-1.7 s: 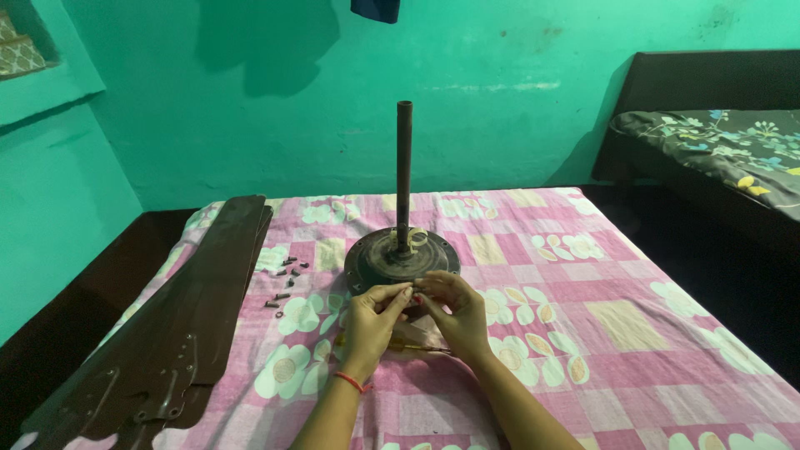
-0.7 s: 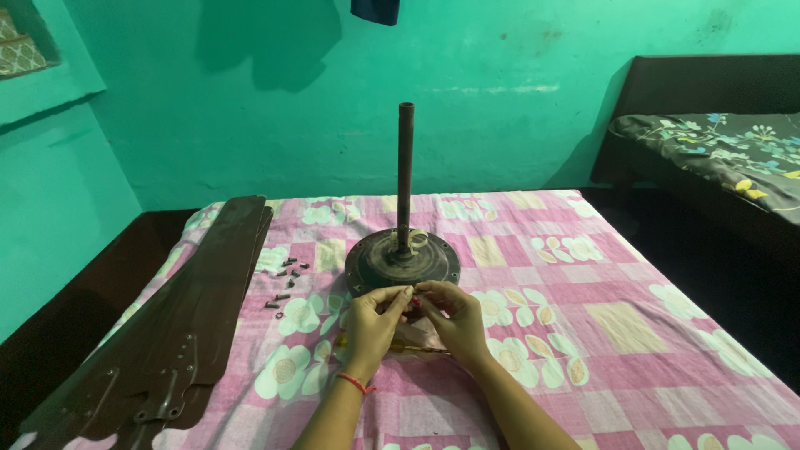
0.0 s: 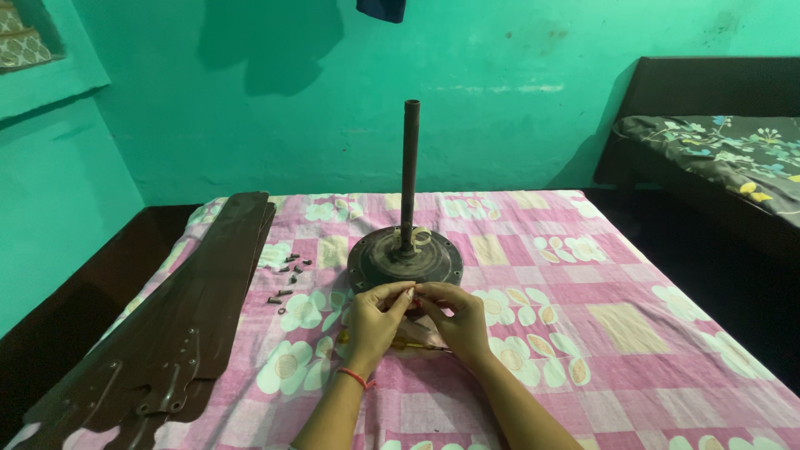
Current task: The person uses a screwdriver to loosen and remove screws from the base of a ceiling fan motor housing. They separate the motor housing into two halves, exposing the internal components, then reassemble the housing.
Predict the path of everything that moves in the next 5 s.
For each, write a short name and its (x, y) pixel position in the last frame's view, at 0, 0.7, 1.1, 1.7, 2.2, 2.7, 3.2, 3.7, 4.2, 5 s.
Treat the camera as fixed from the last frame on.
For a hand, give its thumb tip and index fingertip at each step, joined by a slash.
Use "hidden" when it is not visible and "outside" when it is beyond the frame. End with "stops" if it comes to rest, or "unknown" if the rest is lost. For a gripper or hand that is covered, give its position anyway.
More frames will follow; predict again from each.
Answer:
small dark screw: hidden hidden hidden hidden hidden (409, 290) (343, 265) (255, 274) (250, 311) (257, 312)
small metal washer: hidden hidden hidden hidden hidden (420, 291) (406, 278) (303, 281) (282, 296) (282, 298)
left hand: (410, 291)/(415, 282) (411, 290)/(414, 284) (410, 290)/(414, 284) (409, 290)/(411, 285) (409, 291)/(412, 286) (405, 289)/(408, 284) (339, 266)/(338, 262) (268, 267)/(264, 265) (256, 308)/(253, 307) (277, 293)/(277, 290)
right hand: (422, 302)/(419, 288) (420, 303)/(417, 285) (421, 300)/(418, 285) (419, 307)/(422, 280) (421, 306)/(425, 276) (427, 298)/(422, 286) (411, 288)/(407, 276) (311, 287)/(305, 278) (291, 297)/(286, 291) (308, 300)/(307, 295)

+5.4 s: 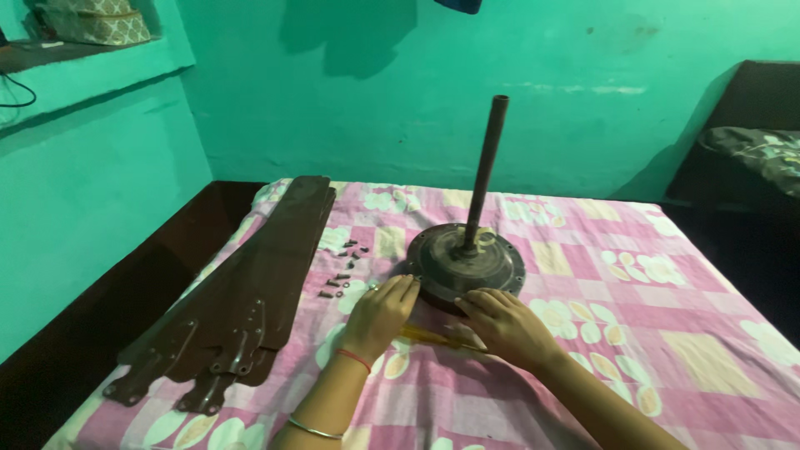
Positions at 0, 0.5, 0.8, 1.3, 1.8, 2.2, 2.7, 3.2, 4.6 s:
left hand: (400, 299)/(413, 279) (415, 301)/(424, 284) (419, 304)/(429, 286) (413, 298)/(423, 281) (417, 304)/(426, 287) (409, 298)/(420, 282) (445, 319)/(445, 297) (441, 308)/(428, 284) (418, 302)/(432, 284)
right hand: (463, 329)/(459, 300) (487, 325)/(474, 298) (492, 322)/(479, 299) (494, 325)/(493, 298) (499, 316)/(492, 293) (480, 330)/(483, 305) (489, 315)/(502, 300) (482, 315)/(480, 303) (499, 320)/(494, 293)

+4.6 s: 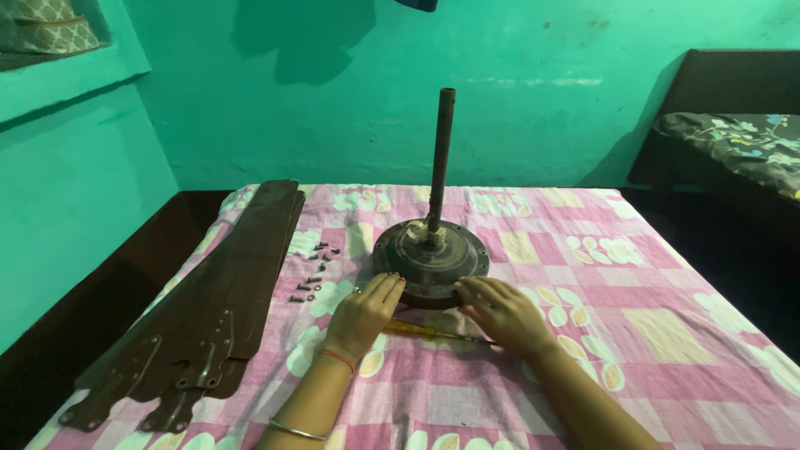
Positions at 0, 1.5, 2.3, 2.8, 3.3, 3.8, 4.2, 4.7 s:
yellow-handled screwdriver: (432, 333) (432, 333) (432, 333) (453, 323) (475, 329) (524, 282) (494, 267) (488, 268)
left hand: (384, 298)/(397, 279) (389, 300)/(403, 282) (421, 312)/(405, 285) (435, 237)/(421, 219) (425, 236)/(427, 221) (423, 238)/(422, 218) (425, 237)/(422, 227) (424, 239)/(423, 229)
right hand: (464, 309)/(457, 283) (472, 306)/(472, 280) (470, 312)/(469, 292) (471, 322)/(456, 315) (467, 312)/(482, 316) (511, 292)/(530, 264) (489, 286)/(499, 261) (490, 288)/(494, 265)

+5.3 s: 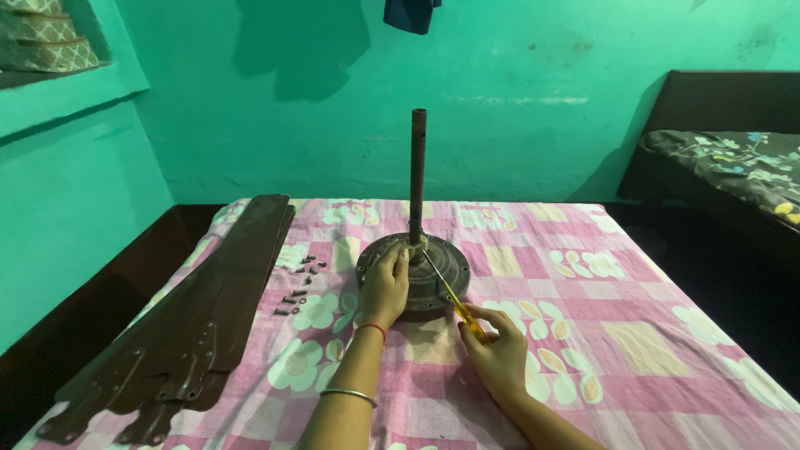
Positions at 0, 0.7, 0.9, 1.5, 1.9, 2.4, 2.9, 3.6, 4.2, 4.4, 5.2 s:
right hand: (463, 324)/(468, 305) (471, 319)/(471, 307) (471, 319)/(471, 307) (480, 319)/(466, 309) (474, 320)/(464, 311) (475, 319)/(464, 313) stops

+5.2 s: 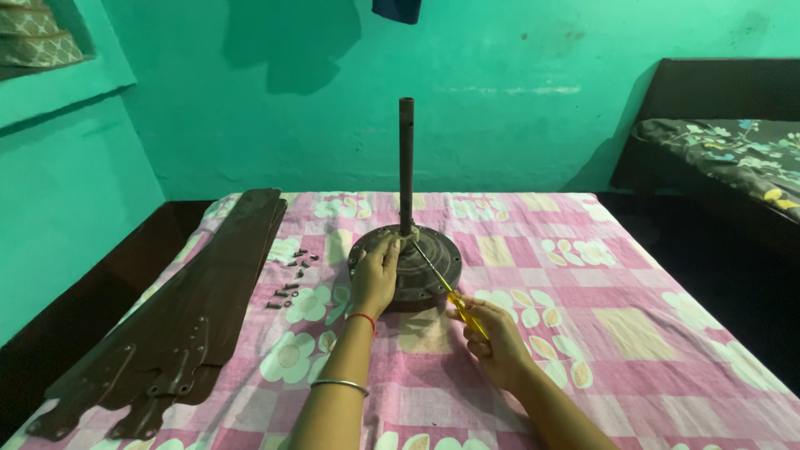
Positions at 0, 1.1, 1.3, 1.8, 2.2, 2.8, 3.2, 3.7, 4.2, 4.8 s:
left hand: (396, 244)/(397, 234) (397, 245)/(399, 235) (397, 245)/(398, 235) (396, 246)/(397, 236) (397, 247)/(398, 236) (395, 251)/(393, 238) (439, 291)/(440, 283) (434, 286)/(441, 267) (399, 243)/(397, 237) (401, 243)/(399, 236)
right hand: (471, 306)/(460, 297) (468, 308)/(455, 300) (468, 308)/(455, 306) (467, 305)/(455, 304) (468, 307)/(457, 298) (470, 308)/(460, 298) (470, 303)/(459, 298) (458, 300)/(458, 281) (474, 301)/(465, 298) (473, 301)/(464, 297)

